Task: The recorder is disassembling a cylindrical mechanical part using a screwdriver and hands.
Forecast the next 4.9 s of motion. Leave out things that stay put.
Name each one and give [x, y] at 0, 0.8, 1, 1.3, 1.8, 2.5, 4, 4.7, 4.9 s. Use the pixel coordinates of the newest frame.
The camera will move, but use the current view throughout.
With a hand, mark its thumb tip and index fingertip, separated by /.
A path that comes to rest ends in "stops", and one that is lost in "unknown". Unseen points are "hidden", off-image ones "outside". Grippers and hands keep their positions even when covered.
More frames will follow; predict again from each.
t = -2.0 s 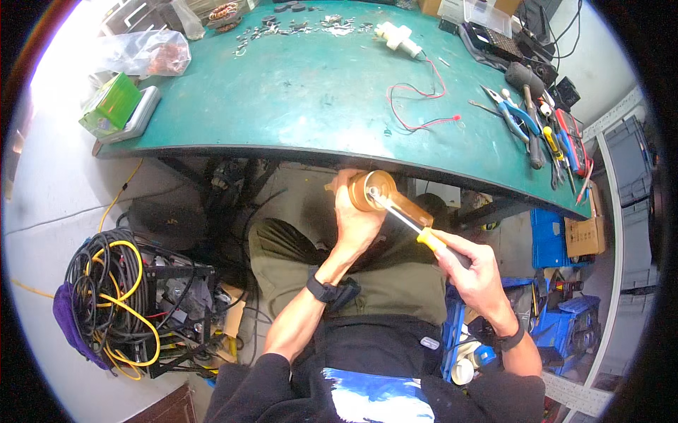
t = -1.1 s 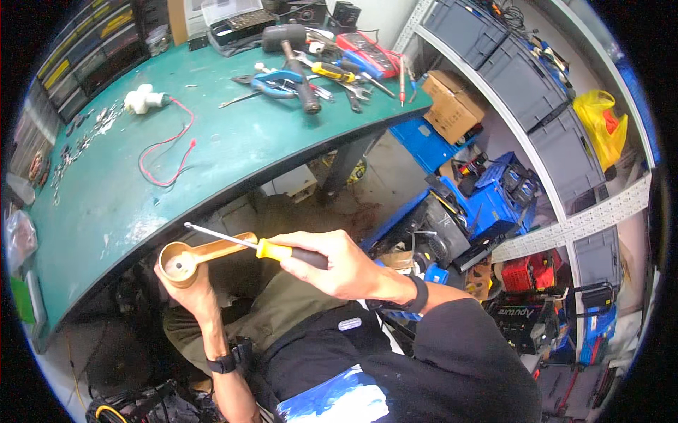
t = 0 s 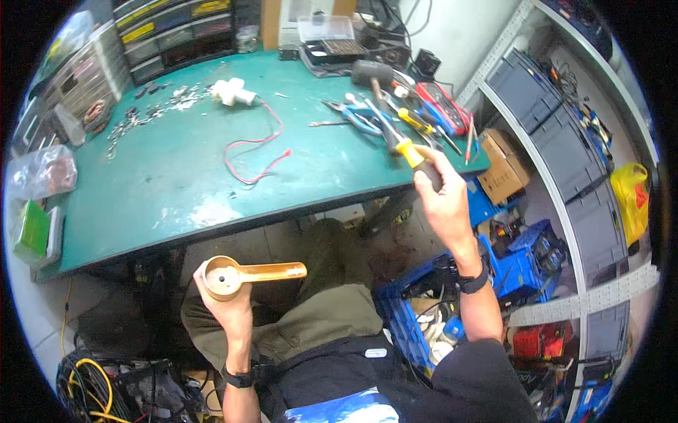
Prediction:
yellow and black screwdriver: [407, 150] [359, 85] [341, 92] stops
gold round cap with long spout: [233, 276] [233, 280] [235, 287] [246, 300] [251, 287] [296, 269] [269, 300] stops
gold cylindrical housing with circuit board: [217, 289] [212, 294] [215, 300] [228, 306] [232, 305] [234, 306] [252, 306] stops
left hand: [248, 277]/[215, 261] [249, 280]/[209, 267] [253, 287]/[211, 273] [266, 301]/[225, 282] [262, 306]/[227, 284] [259, 305]/[230, 285] [286, 307]/[256, 285] [291, 309]/[261, 284] [292, 308]/[262, 285]
right hand: [418, 174]/[418, 151] [367, 89]/[363, 73] [303, 190]/[294, 157] [256, 330]/[253, 293] [256, 314]/[263, 286] [308, 295]/[311, 276] [282, 321]/[287, 306] [283, 318]/[292, 306] [281, 317]/[295, 307]

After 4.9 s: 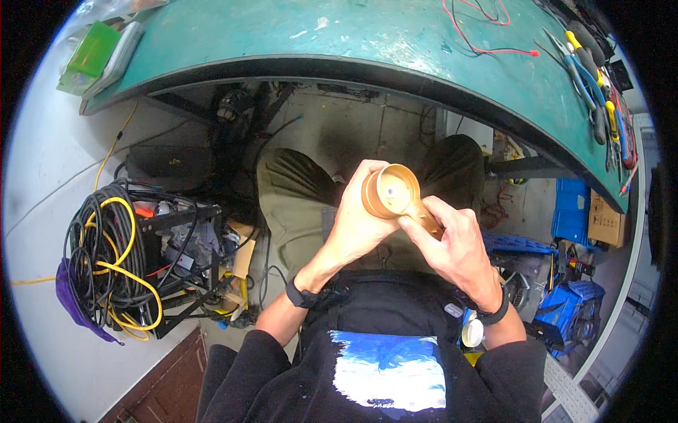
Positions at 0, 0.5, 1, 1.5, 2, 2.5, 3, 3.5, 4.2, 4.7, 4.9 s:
gold round cap with long spout: [399, 194] [398, 194] [398, 195] [406, 198] [417, 216] [420, 193] [448, 187] [537, 232] [504, 299] [494, 291] [492, 279]
gold cylindrical housing with circuit board: [371, 195] [370, 195] [368, 195] [377, 199] [385, 214] [387, 194] [394, 194] [352, 183] [347, 182] [337, 178] [340, 178]
left hand: [412, 217]/[393, 173] [412, 220]/[398, 178] [410, 220]/[394, 175] [415, 222]/[397, 173] [408, 257]/[423, 199] [418, 219]/[402, 172] [413, 219]/[406, 175] [381, 198]/[366, 163] [370, 196]/[361, 162] [363, 191]/[351, 158] [366, 191]/[352, 157]
right hand: [403, 224]/[422, 221] [403, 225]/[421, 217] [401, 227]/[421, 217] [411, 227]/[427, 218] [427, 246]/[436, 227] [425, 225]/[437, 213] [446, 220]/[453, 212] [542, 248]/[530, 250] [504, 311]/[498, 311] [497, 307]/[498, 302] [504, 297]/[508, 290]

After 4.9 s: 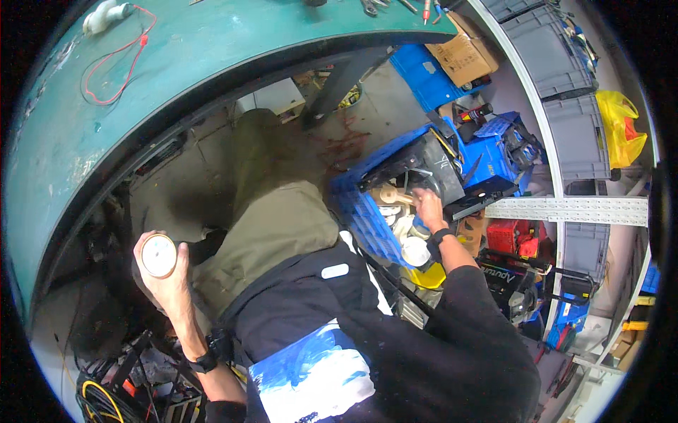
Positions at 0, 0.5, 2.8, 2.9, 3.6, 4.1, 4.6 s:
gold cylindrical housing with circuit board: [159, 256] [170, 251] [187, 238] [187, 238] [190, 237] [185, 239] [193, 236]
left hand: [184, 246]/[154, 233] [199, 241]/[160, 230] unknown
right hand: [416, 199]/[414, 190] [411, 158]/[411, 152] [200, 263]/[176, 224] [200, 262]/[176, 225] [204, 262]/[179, 219] stops

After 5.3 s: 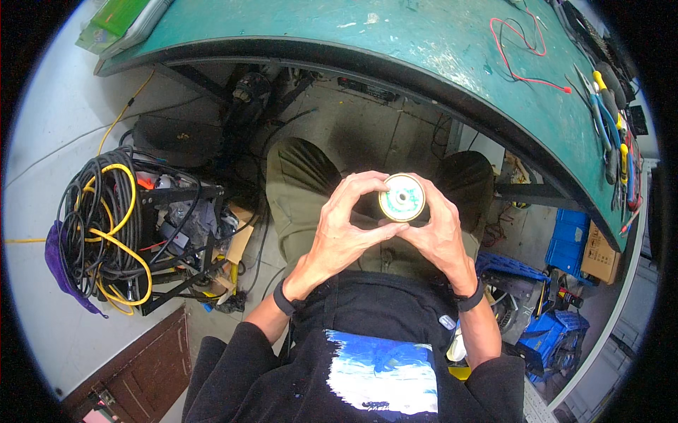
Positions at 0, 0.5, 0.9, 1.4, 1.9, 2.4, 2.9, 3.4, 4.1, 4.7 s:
gold cylindrical housing with circuit board: [402, 198] [407, 207] [414, 221] [419, 229] [397, 210] [392, 198] [395, 213] [371, 184] [310, 173] [303, 175]
left hand: [399, 227]/[387, 186] [404, 239]/[399, 198] [408, 255]/[403, 215] [414, 263]/[405, 222] [395, 242]/[352, 165] [336, 172]/[396, 176] [368, 207]/[422, 218] [323, 218]/[407, 199] [278, 207]/[342, 170] [283, 205]/[326, 165]
right hand: [390, 223]/[406, 180] [395, 232]/[414, 179] [401, 245]/[421, 193] [409, 250]/[429, 195] [404, 253]/[454, 172] [388, 273]/[449, 170] [387, 232]/[398, 187] [412, 180]/[406, 148] [635, 191]/[638, 185] [613, 178]/[614, 173]

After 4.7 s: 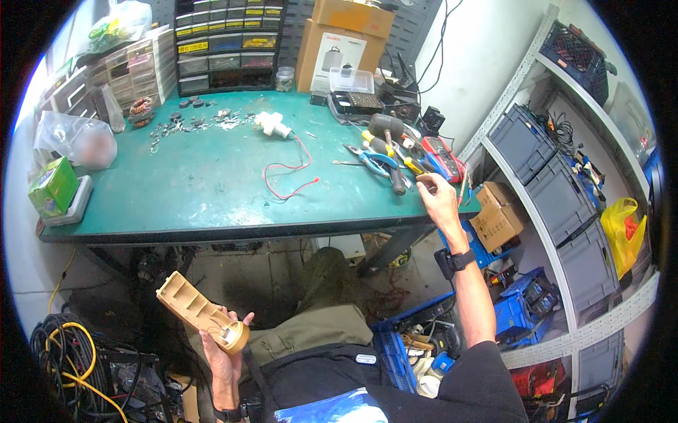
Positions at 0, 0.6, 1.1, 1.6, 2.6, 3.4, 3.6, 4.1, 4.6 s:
yellow and black screwdriver: [369, 136] [369, 136] [369, 136] [369, 136] [395, 125] [262, 302] [260, 303] [264, 303] hidden
gold cylindrical housing with circuit board: [202, 312] [202, 313] [206, 314] [206, 313] [188, 304] [200, 315] [198, 316] stops
left hand: [197, 332]/[214, 304] [197, 332]/[214, 306] [200, 329]/[219, 307] [203, 332]/[218, 307] [185, 312]/[203, 285] [182, 307]/[197, 297] [183, 306]/[204, 295] stops
right hand: [420, 184]/[421, 179] [412, 188]/[420, 174] [409, 185]/[413, 179] [390, 178]/[393, 168] [416, 135]/[414, 123] [305, 308]/[301, 288] stops

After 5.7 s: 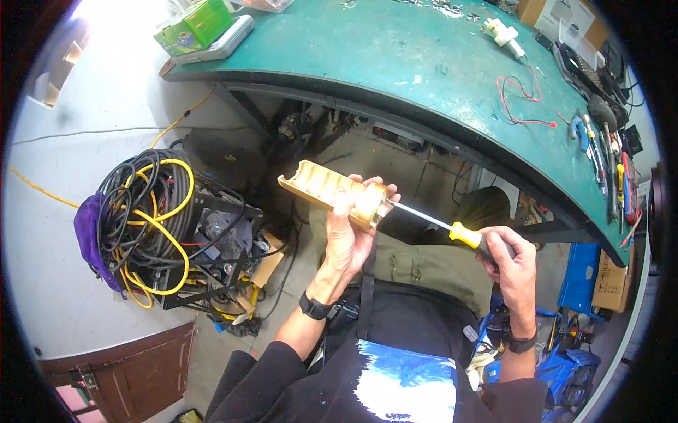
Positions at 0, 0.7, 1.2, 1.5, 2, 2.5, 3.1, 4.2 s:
yellow and black screwdriver: [459, 232] [459, 235] [457, 223] [463, 220] [490, 190] [510, 165] [521, 129] [530, 130]
gold cylindrical housing with circuit board: [335, 195] [335, 194] [328, 194] [326, 189] [335, 152] [336, 119] [351, 80] [367, 77]
left hand: [348, 194]/[360, 177] [348, 198]/[362, 181] [341, 196]/[352, 178] [345, 190]/[353, 173] [361, 152]/[363, 137] [373, 119]/[371, 106] [390, 70]/[388, 70] [396, 63]/[404, 70]
right hand: [485, 237]/[477, 239] [483, 247]/[486, 235] [493, 227]/[497, 216] [506, 226]/[509, 208] [533, 203]/[541, 184] [558, 184]/[561, 166] [563, 148]/[562, 133] [568, 150]/[573, 132]

